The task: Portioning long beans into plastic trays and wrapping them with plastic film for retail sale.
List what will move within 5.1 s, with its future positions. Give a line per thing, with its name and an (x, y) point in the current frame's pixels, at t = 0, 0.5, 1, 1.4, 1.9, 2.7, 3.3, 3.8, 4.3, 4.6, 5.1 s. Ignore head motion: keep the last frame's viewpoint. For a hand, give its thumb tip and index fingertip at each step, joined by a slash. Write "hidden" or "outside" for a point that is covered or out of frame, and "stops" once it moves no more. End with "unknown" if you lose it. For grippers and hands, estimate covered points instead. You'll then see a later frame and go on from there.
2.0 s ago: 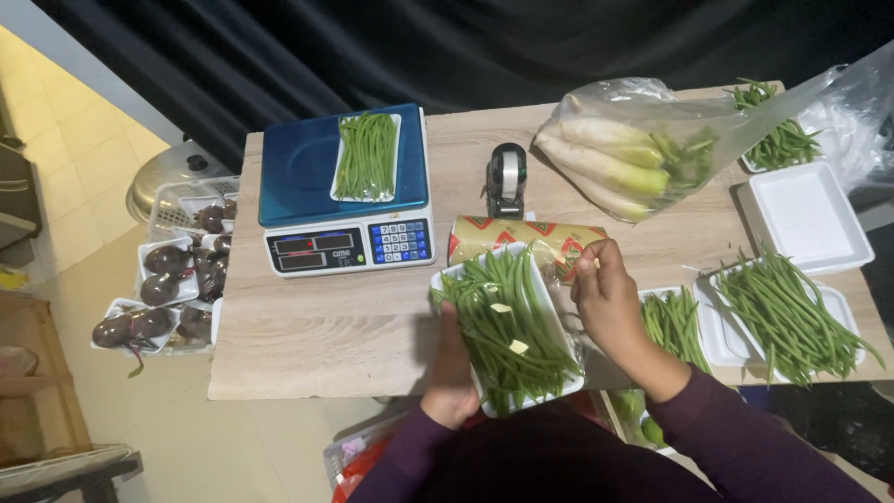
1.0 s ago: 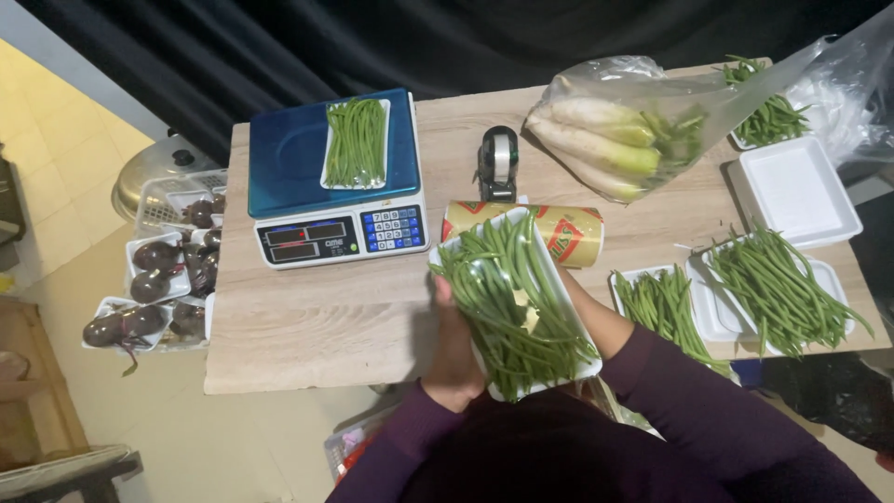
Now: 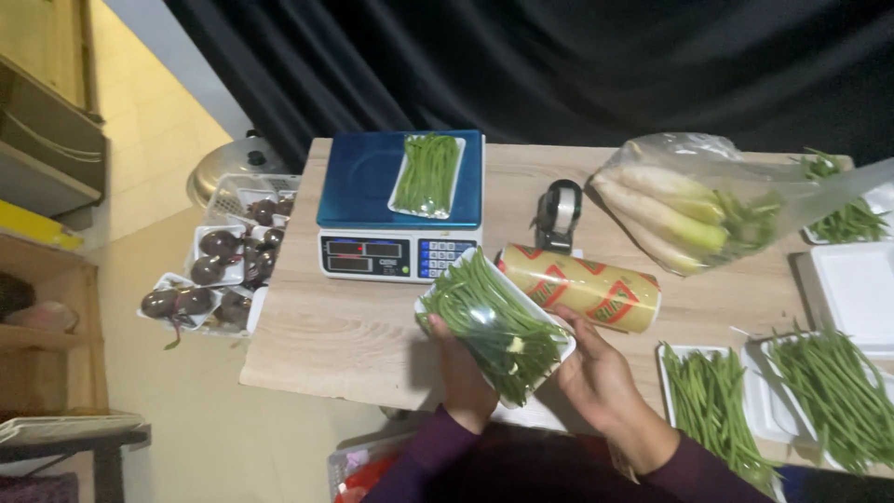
film-wrapped tray of green beans: (494, 326) (339, 200) (357, 182) (363, 173) stops
yellow roll of plastic film: (578, 288) (578, 288) (578, 288) (578, 288) (578, 288) (572, 326) (563, 371) (566, 372) (568, 373) (560, 365) (567, 370)
black-handled scissors: hidden (579, 361) (579, 361) (579, 361) (566, 369) (380, 329) stops
left hand: (427, 316)/(463, 287) (313, 153)/(312, 179) (339, 143)/(319, 165) (454, 272)/(469, 277) (555, 371)/(569, 363) (503, 341)/(489, 300) (492, 353)/(489, 344) (493, 349)/(492, 342) (501, 338)/(504, 340) (501, 333)/(506, 337) (537, 343)/(533, 334)
right hand: (576, 322)/(554, 313) (705, 403)/(695, 404) outside/(780, 502) (681, 416)/(673, 406) (686, 425)/(675, 410) (642, 338)/(644, 344) (633, 373)/(636, 382) (633, 371)/(641, 383) (632, 373)/(652, 363) (552, 354)/(548, 331) (546, 353)/(551, 341)

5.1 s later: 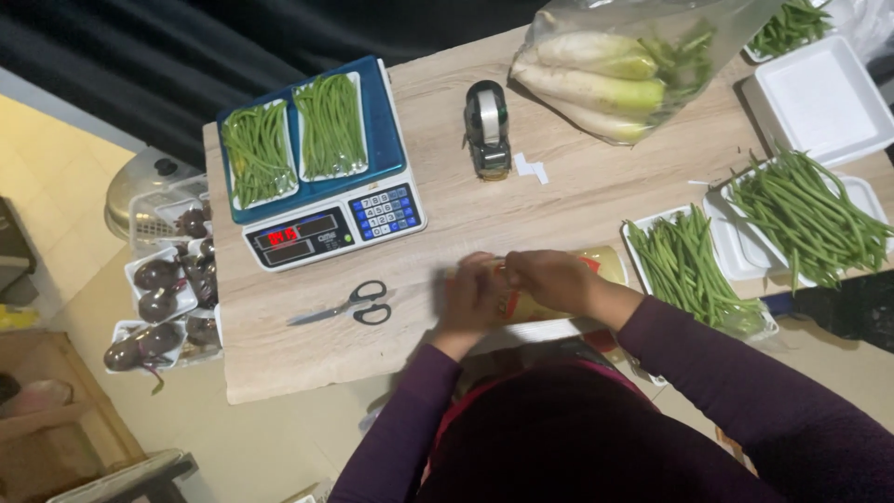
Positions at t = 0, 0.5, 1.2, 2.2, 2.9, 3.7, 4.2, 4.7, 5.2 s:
white foam tray of green beans: (682, 272) (682, 272) (682, 272) (657, 268) (654, 198) (506, 251) (500, 271) (496, 295) (497, 295)
yellow roll of plastic film: (535, 291) (541, 288) (564, 276) (552, 286) (535, 267) (490, 281) stops
left hand: (496, 276)/(490, 268) (518, 290)/(527, 287) (537, 315)/(551, 321) (522, 323)/(535, 328) (526, 311)/(537, 312) (525, 357)/(541, 356) (508, 360)/(529, 360) (497, 373)/(519, 368) (502, 369)/(525, 369)
right hand: (512, 279)/(514, 265) (567, 276)/(569, 272) (727, 305)/(717, 278) (696, 259)/(689, 252) (695, 170)/(681, 170) (508, 204)/(493, 220) (500, 220)/(476, 240) (480, 249)/(469, 256) (487, 248)/(474, 256)

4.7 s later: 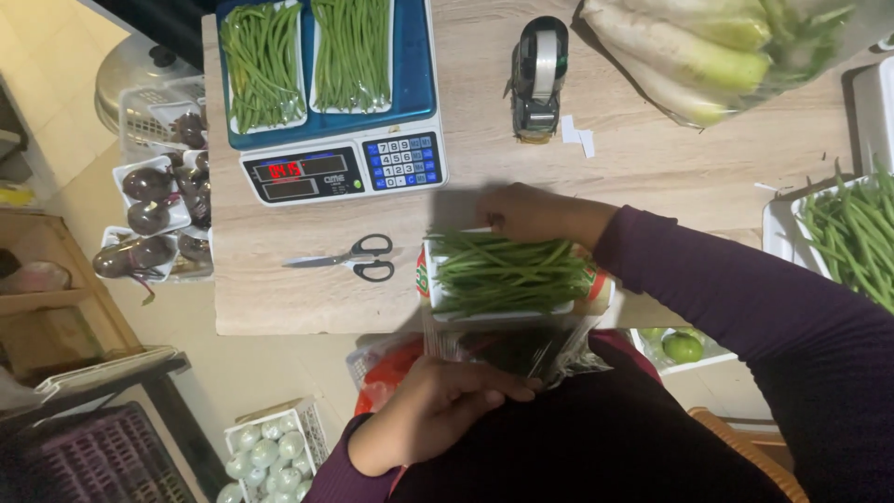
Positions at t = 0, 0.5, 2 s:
left hand: (502, 394)/(528, 393) (509, 392)/(536, 397) (471, 203)/(482, 208)
right hand: (500, 224)/(486, 228) (508, 224)/(492, 231) (510, 338)/(540, 291)

